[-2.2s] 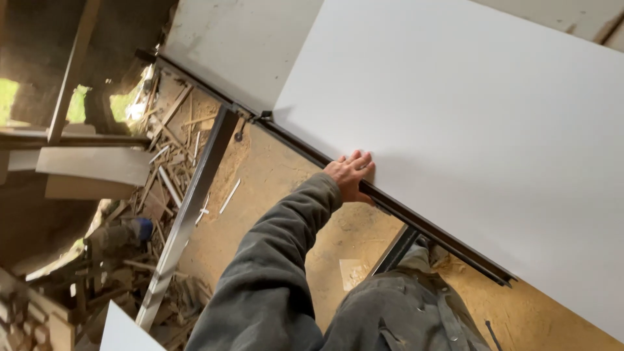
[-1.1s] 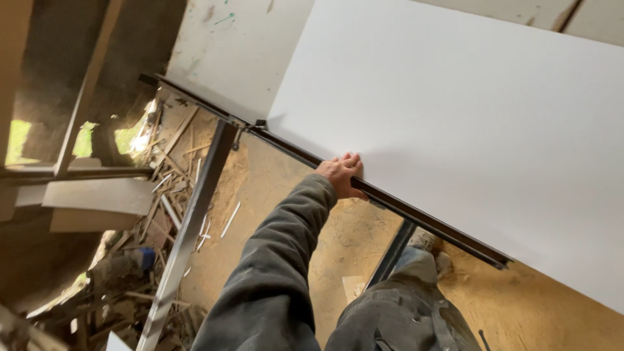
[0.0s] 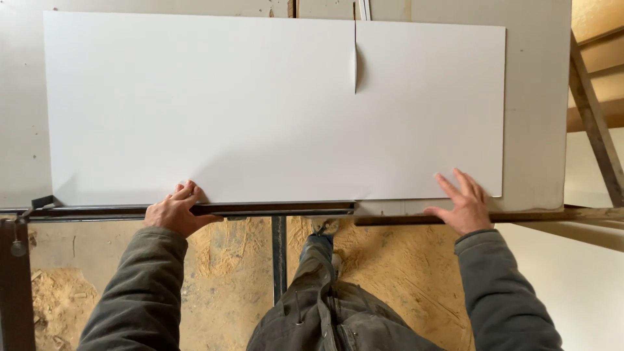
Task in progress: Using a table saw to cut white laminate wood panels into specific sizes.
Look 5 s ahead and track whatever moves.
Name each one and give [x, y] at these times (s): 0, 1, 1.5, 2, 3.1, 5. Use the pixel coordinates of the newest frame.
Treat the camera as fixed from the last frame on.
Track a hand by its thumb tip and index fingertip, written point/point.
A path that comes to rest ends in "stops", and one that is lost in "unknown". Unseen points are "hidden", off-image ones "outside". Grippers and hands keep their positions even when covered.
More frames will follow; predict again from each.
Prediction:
white laminate panel: [273, 109] [245, 19] [195, 11] [197, 51] [173, 187] outside
white panel offcut: hidden hidden outside [500, 23] outside hidden
sliding saw table with black fence: [21, 102] outside outside outside outside outside
left hand: [222, 221]/[199, 187] [220, 140]/[202, 123] [215, 132]/[192, 111] [211, 168]/[191, 149] [285, 298]/[222, 268] outside
right hand: [428, 205]/[444, 173] [425, 125]/[437, 91] [440, 113]/[456, 80] [470, 129]/[492, 101] [338, 221]/[331, 220] outside

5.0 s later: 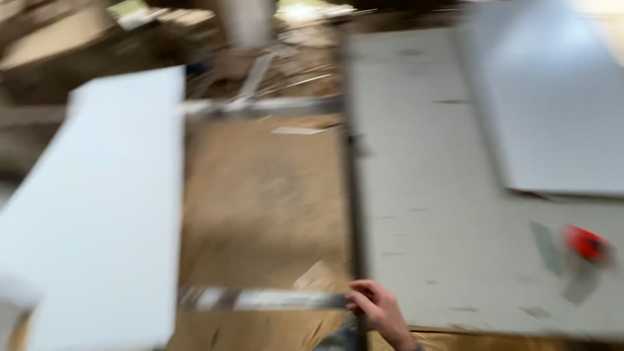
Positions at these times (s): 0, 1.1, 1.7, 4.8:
sliding saw table with black fence: [439, 185] hidden hidden [483, 148]
left hand: outside outside [80, 330]/[58, 311] [369, 110]/[367, 105]
right hand: [358, 291]/[354, 285] [166, 340]/[176, 333] [170, 314]/[178, 313] unknown

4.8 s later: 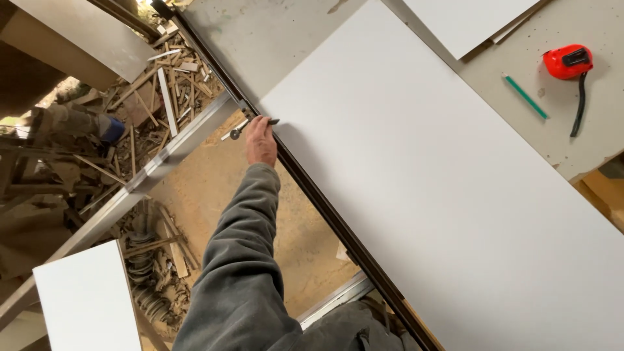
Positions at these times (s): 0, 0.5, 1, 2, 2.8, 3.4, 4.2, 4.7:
white laminate panel: hidden [454, 196] [414, 172] [478, 177] [478, 134] [523, 118] [495, 78] [511, 72]
sliding saw table with black fence: [429, 41] [429, 41] [429, 41] [578, 98] [561, 13] outside outside outside
left hand: [273, 127]/[268, 119] [359, 276]/[383, 222] [358, 281]/[377, 223] [399, 271]/[422, 211] [424, 226]/[437, 171] [446, 201]/[460, 162] [451, 209]/[467, 159] [457, 207]/[473, 158]

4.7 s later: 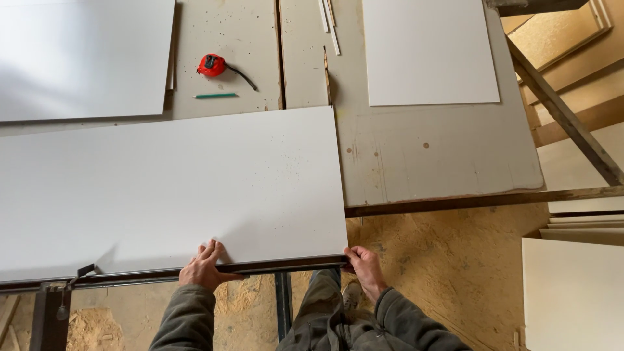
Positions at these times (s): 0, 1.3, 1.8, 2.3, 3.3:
white laminate panel: [161, 193] [184, 146] [192, 108] [207, 91] [159, 164]
sliding saw table with black fence: [146, 120] [172, 77] [185, 40] [155, 169] [127, 89]
left hand: [243, 284]/[219, 243] [240, 234]/[219, 199] [238, 194]/[217, 163] [237, 175]/[217, 145] [240, 250]/[212, 217]
right hand: [346, 248]/[342, 255] [289, 223]/[291, 209] [285, 183]/[288, 175] [283, 164]/[287, 155] [286, 241]/[293, 234]

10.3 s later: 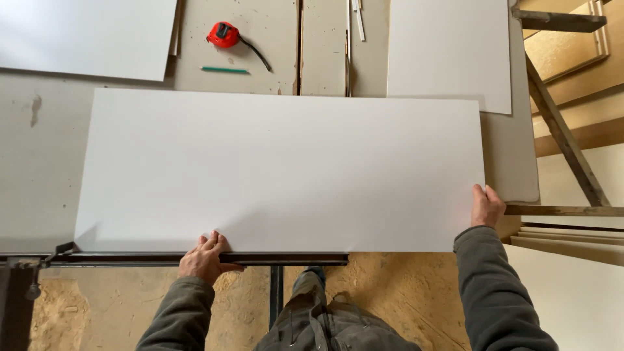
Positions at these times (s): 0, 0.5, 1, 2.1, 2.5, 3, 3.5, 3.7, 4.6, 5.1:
white laminate panel: [283, 173] [275, 144] [279, 108] [257, 81] [216, 72] [222, 90] [223, 132] [216, 151] [211, 232] [200, 235]
sliding saw table with black fence: [97, 84] [127, 54] [91, 65] [149, 150] [153, 144] [117, 7] [72, 49] [56, 68] outside outside
left hand: [243, 272]/[222, 234] [242, 242]/[224, 212] [253, 201]/[232, 177] [240, 164]/[224, 141] [242, 158]/[230, 144] [240, 180]/[227, 165] [243, 222]/[226, 199] [240, 243]/[218, 214] [254, 309]/[214, 327] [214, 345]/[193, 339]
right hand: [478, 184]/[483, 192] [454, 192]/[476, 180] [398, 197]/[412, 167] [390, 155]/[401, 129] [395, 146]/[407, 120] [410, 144]/[421, 118] [405, 230]/[410, 213] [376, 250]/[376, 243] [305, 245]/[290, 226] [285, 250]/[274, 236]

